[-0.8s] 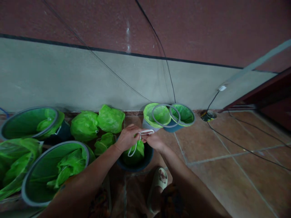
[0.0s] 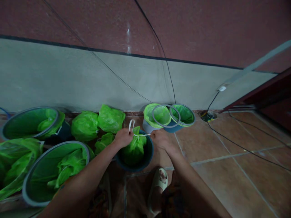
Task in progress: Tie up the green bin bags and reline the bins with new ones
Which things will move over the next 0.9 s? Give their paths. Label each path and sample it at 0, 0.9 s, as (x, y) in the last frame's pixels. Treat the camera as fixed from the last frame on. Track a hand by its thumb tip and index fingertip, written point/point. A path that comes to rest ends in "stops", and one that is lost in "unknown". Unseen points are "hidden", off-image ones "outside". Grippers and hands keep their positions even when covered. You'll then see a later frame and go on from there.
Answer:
left hand: (134, 134)/(133, 138) (143, 135)/(142, 137)

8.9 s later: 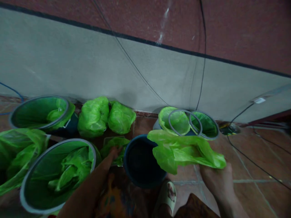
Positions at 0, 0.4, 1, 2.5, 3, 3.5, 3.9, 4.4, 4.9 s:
empty green bin bag: (184, 151) (186, 156) (174, 151) (169, 193) (175, 184) (178, 191) (177, 191) (177, 195) (189, 178)
right hand: (197, 154)/(194, 156) (193, 156)/(191, 154) (183, 154)/(176, 144) (185, 153)/(182, 160) (196, 147)/(191, 155) (194, 143)/(187, 138) (179, 147)/(170, 144) (177, 153)/(171, 147) (236, 139)/(223, 136)

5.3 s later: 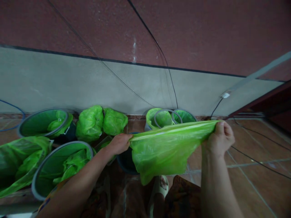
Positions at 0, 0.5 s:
empty green bin bag: (164, 148) (157, 130)
left hand: (128, 142)/(132, 142) (115, 122)/(117, 120)
right hand: (220, 122)/(216, 123) (208, 127)/(210, 128)

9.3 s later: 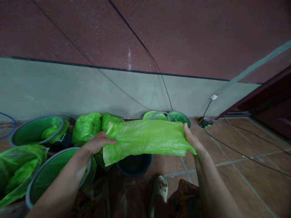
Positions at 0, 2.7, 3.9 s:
empty green bin bag: (148, 139) (137, 158) (138, 164)
left hand: (117, 143)/(118, 139) (125, 147)/(128, 149) (116, 148)/(119, 147)
right hand: (183, 126)/(174, 131) (152, 172)/(147, 167) (159, 145)/(159, 146)

